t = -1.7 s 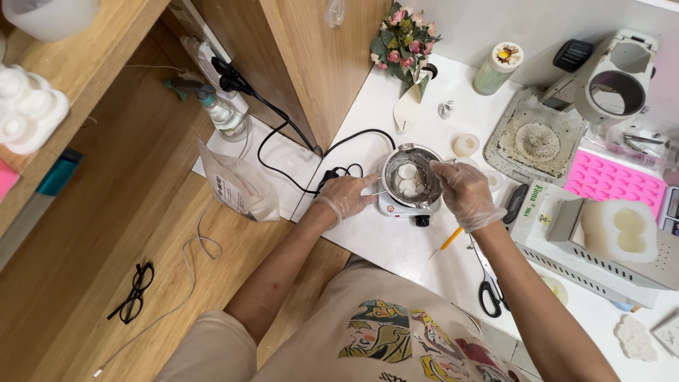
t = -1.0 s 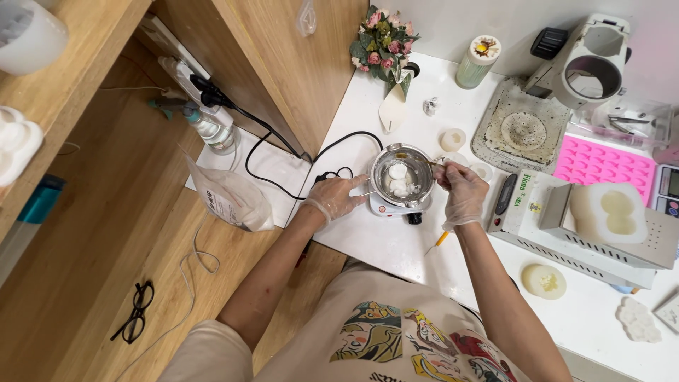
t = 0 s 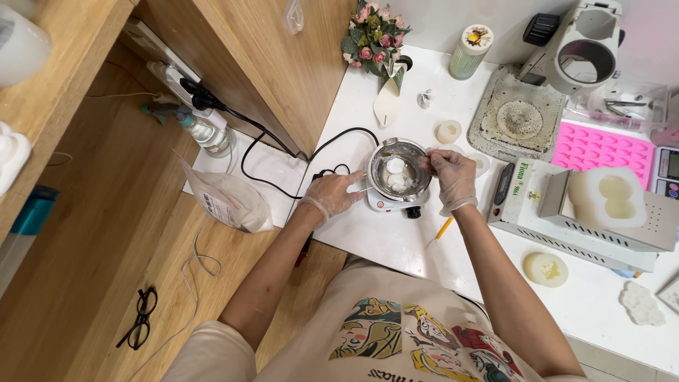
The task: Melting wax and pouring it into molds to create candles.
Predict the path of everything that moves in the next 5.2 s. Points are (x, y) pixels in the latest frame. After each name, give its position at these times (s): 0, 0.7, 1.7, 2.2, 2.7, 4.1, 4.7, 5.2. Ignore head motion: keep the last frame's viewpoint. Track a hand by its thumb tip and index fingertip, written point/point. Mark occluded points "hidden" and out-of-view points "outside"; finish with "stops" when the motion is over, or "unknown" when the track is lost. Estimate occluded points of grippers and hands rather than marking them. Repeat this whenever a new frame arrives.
right hand: (434, 152)/(429, 152) (438, 150)/(434, 150) (433, 147)/(428, 145) (425, 150)/(421, 150) (433, 143)/(430, 143) (431, 141)/(424, 147) (418, 136)/(412, 140) (418, 134)/(411, 140)

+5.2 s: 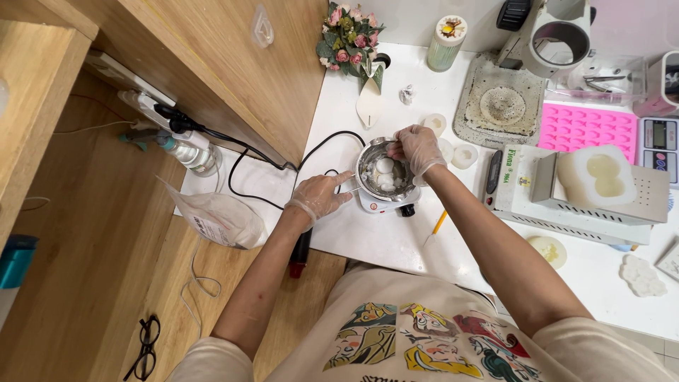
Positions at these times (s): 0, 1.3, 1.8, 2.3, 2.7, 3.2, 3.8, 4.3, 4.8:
small gold stirring spoon: (390, 152) (382, 159) (382, 168) (392, 164) (412, 169) (394, 183) (395, 160) (383, 170) (403, 178)
left hand: (350, 197)/(350, 175) (347, 198)/(348, 176) (348, 204)/(350, 180) (353, 211)/(349, 186) (359, 211)/(346, 199) (360, 209)/(346, 202) (358, 207)/(343, 192) (355, 208)/(345, 193) (361, 207)/(349, 200)
right hand: (402, 130)/(395, 136) (389, 138)/(385, 147) (381, 143)/(384, 152) (410, 153)/(401, 156) (434, 165)/(428, 164) (403, 185)/(398, 182) (423, 165)/(402, 148) (390, 168)/(386, 160) (423, 178)/(415, 172)

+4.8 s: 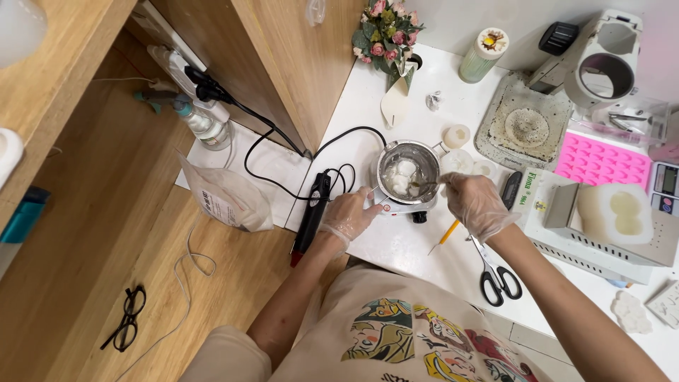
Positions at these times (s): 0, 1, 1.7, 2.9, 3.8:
small gold stirring spoon: (429, 185) (428, 167) (428, 182) (433, 197) (431, 193)
right hand: (450, 188)/(441, 181) (438, 172)/(450, 162) (450, 198)/(449, 187) (456, 198)/(445, 197) (456, 199)/(458, 205)

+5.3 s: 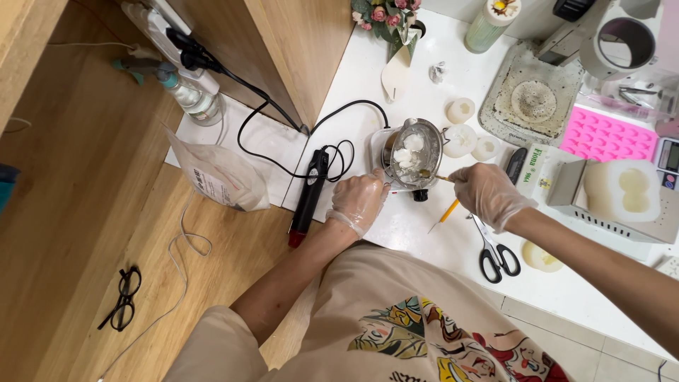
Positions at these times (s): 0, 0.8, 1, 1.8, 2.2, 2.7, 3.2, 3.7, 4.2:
small gold stirring spoon: (437, 177) (433, 171) (428, 180) (430, 158) (422, 155) (430, 153) (421, 155) (428, 147) (413, 151)
left hand: (387, 188)/(376, 179) (380, 199)/(368, 188) (382, 199)/(369, 188) (381, 193)/(365, 181) (384, 195)/(366, 176) (368, 191)/(356, 179) (296, 157)/(341, 153) (344, 178)/(358, 182) (375, 199)/(363, 169)
right hand: (463, 182)/(452, 181) (455, 177)/(447, 175) (451, 187)/(446, 191) (456, 165)/(448, 162) (437, 155)/(433, 152) (445, 154)/(443, 142) (436, 155)/(431, 152) (441, 152)/(437, 146) (433, 169)/(414, 150)

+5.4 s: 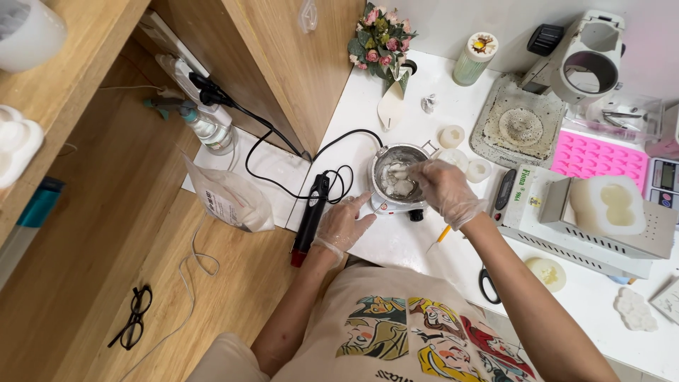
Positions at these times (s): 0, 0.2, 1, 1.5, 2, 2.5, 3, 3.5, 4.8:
small gold stirring spoon: (405, 170) (405, 174) (428, 175) (424, 172) (421, 166) (414, 174) (421, 173) (426, 165) (406, 188)
right hand: (415, 176)/(412, 172) (413, 179)/(410, 175) (452, 176)/(445, 170) (435, 177)/(433, 184) (448, 170)/(439, 167) (437, 171)/(428, 171) (438, 178)/(440, 190) (444, 171)/(441, 168) (410, 209)/(400, 200)

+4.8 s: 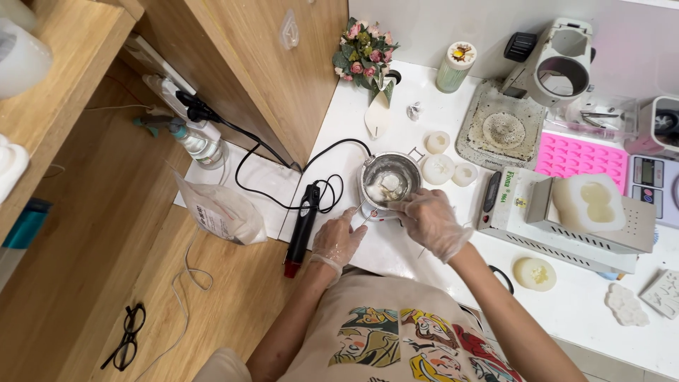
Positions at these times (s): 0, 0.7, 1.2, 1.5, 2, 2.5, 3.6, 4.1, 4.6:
small gold stirring spoon: (396, 196) (403, 184) (387, 190) (395, 183) (384, 182) (389, 184) (390, 185) (420, 184) (408, 185)
left hand: (364, 229)/(351, 209) (362, 224)/(340, 204) (278, 294)/(252, 288) (279, 294)/(254, 288) (279, 295)/(254, 287) (274, 303)/(251, 296) (279, 308)/(254, 300) (281, 297)/(256, 289) unknown
right hand: (401, 217)/(391, 208) (411, 193)/(410, 194) (397, 201)/(392, 197) (406, 190)/(401, 186) (396, 188)/(392, 183) (395, 188)/(396, 187) (401, 187)/(400, 186) (449, 182)/(442, 182) (423, 196)/(417, 187)

